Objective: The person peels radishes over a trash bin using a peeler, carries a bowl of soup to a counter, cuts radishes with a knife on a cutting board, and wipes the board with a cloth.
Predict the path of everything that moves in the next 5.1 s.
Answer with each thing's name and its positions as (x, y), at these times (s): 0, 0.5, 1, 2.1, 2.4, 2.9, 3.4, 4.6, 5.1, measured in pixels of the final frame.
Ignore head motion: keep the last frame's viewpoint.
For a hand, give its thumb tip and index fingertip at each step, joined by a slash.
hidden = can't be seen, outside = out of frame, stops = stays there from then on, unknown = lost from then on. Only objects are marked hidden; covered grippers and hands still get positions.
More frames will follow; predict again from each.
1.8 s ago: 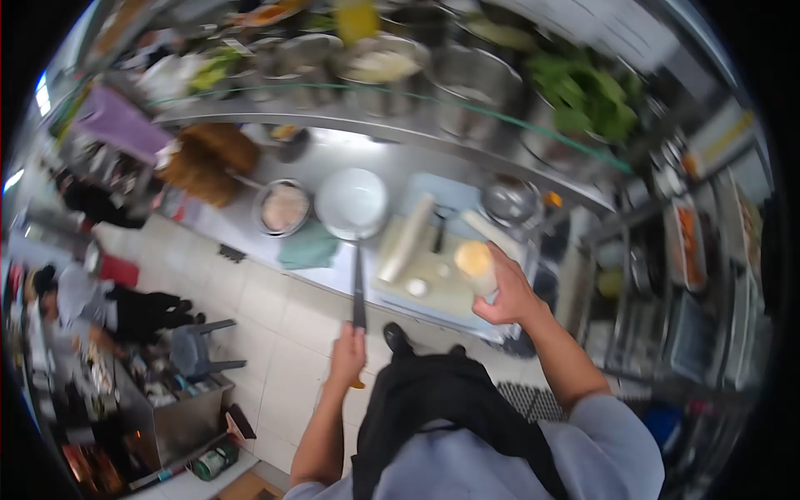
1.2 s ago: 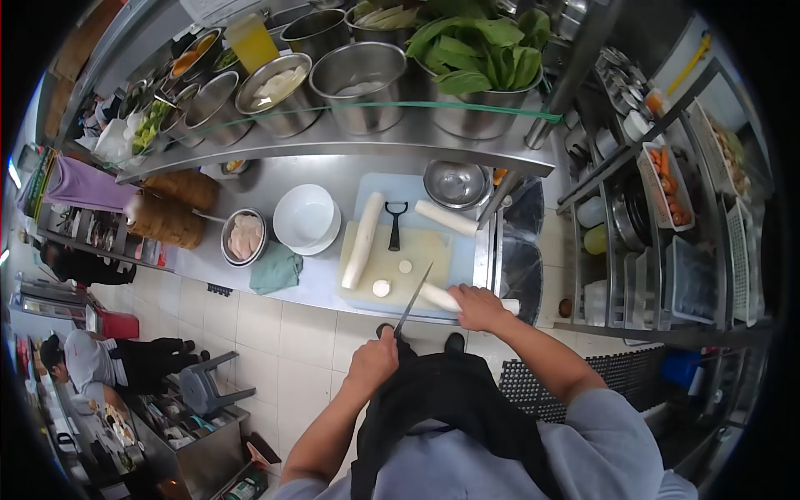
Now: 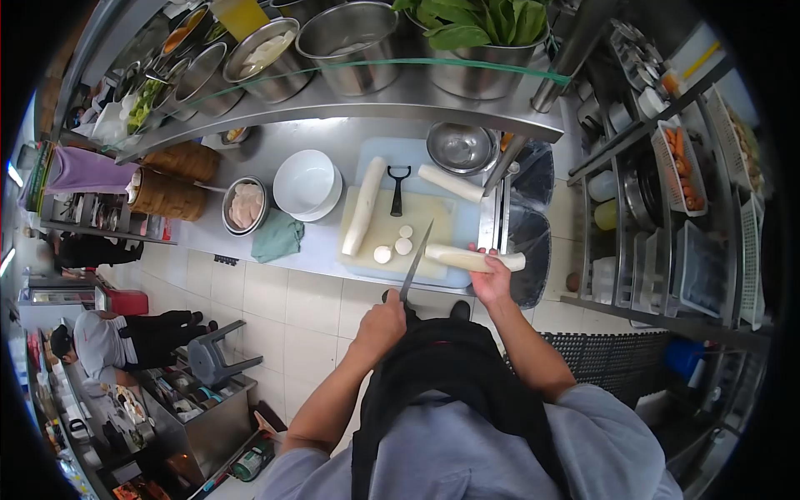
knife with orange handle: (414, 266) (429, 249) (411, 240) (337, 237) stops
long peeled white radish: (475, 260) (480, 254) (476, 257) (472, 300) (493, 289) (580, 386) (576, 333) hidden hidden
round radish slices: (396, 245) (396, 245) (396, 245) (407, 242) (417, 253) hidden hidden hidden hidden
left hand: (401, 306)/(392, 301) (418, 285)/(412, 281) (395, 279)/(389, 268) (418, 254)/(417, 238) (433, 261)/(436, 254) (570, 369)/(601, 349) (568, 343)/(570, 333) (616, 393)/(610, 386) (595, 397)/(586, 392)
right hand: (485, 258)/(492, 252) (489, 252)/(495, 251) (491, 254)/(495, 252) (458, 279)/(480, 280) (491, 267)/(505, 272) (597, 373)/(596, 365) (636, 412)/(633, 413) (621, 393)/(617, 397) (601, 393)/(600, 396)

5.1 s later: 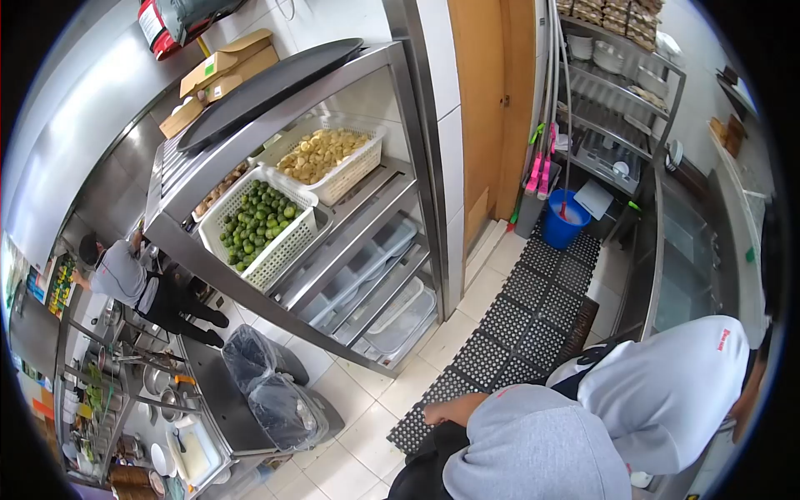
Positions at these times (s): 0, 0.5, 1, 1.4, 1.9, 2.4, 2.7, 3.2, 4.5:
long peeled white radish: hidden hidden hidden hidden hidden hidden hidden outside (189, 473)
left hand: (381, 446)/(374, 449) (375, 451)/(367, 453) (368, 457)/(362, 458) (368, 459)/(361, 460) (369, 462)/(361, 462) (370, 462)/(362, 462) (371, 493)/(363, 492) outside (191, 484)/(183, 475)
right hand: (428, 421)/(435, 421) (421, 422)/(427, 423) (403, 436)/(410, 436) (403, 435)/(409, 436) (410, 430)/(415, 431) (414, 429)/(419, 431) (429, 424)/(434, 425) (429, 413)/(439, 413) (184, 445)/(186, 437)

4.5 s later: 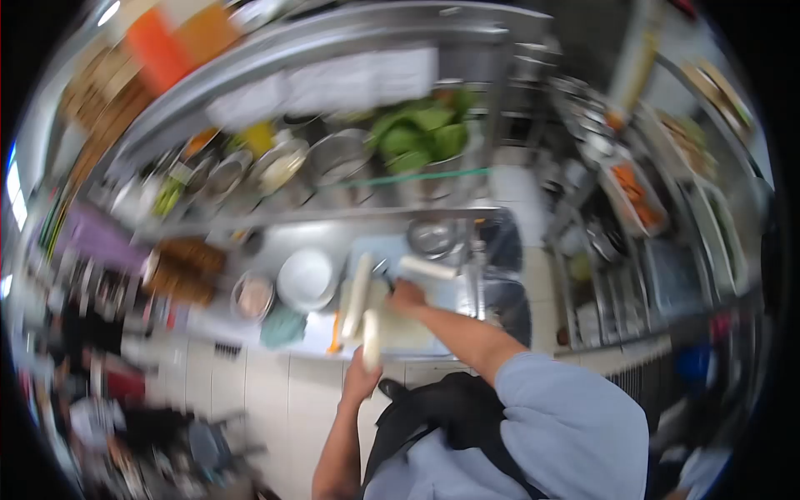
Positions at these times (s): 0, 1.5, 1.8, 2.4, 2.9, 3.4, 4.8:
long peeled white radish: (371, 341) (378, 291) stops
green cloth: (284, 327) (284, 327) (284, 327) (284, 327) (284, 327) (286, 332) (414, 323)
stacked white bowls: (308, 279) (308, 279) (308, 279) (308, 279) (306, 266) (302, 246) (302, 246)

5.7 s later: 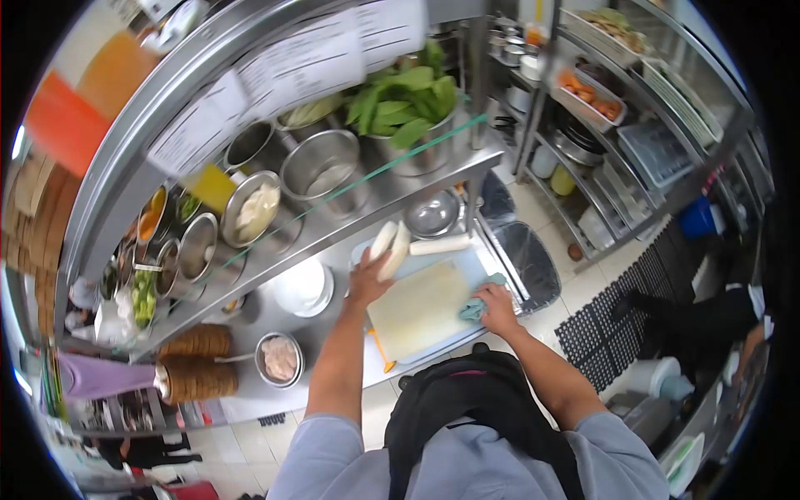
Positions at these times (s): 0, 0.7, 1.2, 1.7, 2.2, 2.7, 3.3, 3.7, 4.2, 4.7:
knife with orange handle: (378, 346) (378, 346) (375, 344) (363, 345) (438, 315) (454, 301) (432, 305) stops
long peeled white radish: (380, 246) (369, 265) stops
green cloth: (481, 299) (480, 299) (503, 285) (508, 282) (468, 317) (518, 251) (474, 262) (489, 265) stops
left hand: (390, 283)/(387, 251) (380, 349)/(368, 345) (376, 351)/(358, 345) (384, 378)/(362, 367) (442, 376)/(428, 364) (420, 353)/(414, 341) (420, 224)/(405, 233) (399, 228)/(386, 223) (331, 231)/(329, 229) (325, 224)/(324, 224)
right hand: (485, 314)/(475, 299) (485, 302)/(478, 291) (497, 281)/(493, 275) (509, 277)/(503, 268) (480, 298)/(464, 302) (516, 245)/(517, 244) (493, 272)/(493, 251) (479, 258)/(478, 247) (359, 212)/(363, 201) (354, 209)/(360, 198)

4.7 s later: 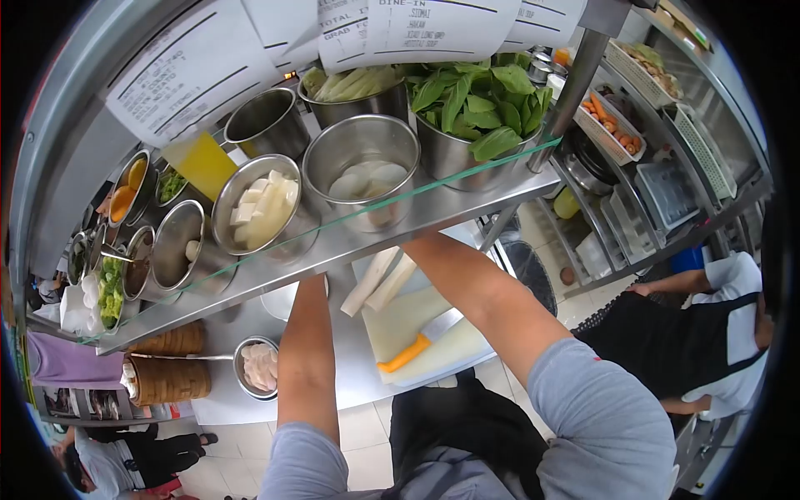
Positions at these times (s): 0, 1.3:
right hand: (367, 210)/(375, 199) (479, 316)/(487, 318)

